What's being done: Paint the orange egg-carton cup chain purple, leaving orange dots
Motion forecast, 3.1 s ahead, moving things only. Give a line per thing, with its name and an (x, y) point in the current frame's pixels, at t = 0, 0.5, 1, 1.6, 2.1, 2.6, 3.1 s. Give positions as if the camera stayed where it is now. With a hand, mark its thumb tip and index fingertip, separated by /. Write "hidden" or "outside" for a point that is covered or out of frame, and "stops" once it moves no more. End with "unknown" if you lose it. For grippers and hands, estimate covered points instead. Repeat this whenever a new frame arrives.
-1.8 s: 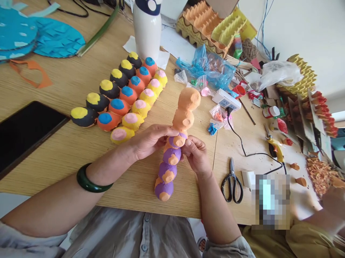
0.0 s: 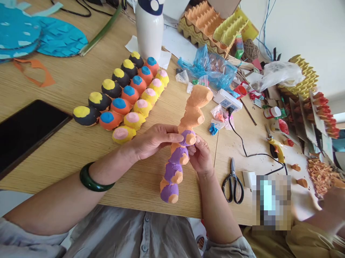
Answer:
left hand: (188, 138)/(186, 144) (188, 131)/(185, 140) (187, 126)/(185, 139) (191, 132)/(186, 140) (190, 136)/(184, 141) stops
right hand: (194, 136)/(194, 147) (193, 136)/(194, 148) (192, 136)/(189, 148) (190, 136)/(194, 146) (191, 128)/(195, 143) (193, 127)/(196, 143) (190, 130)/(193, 145)

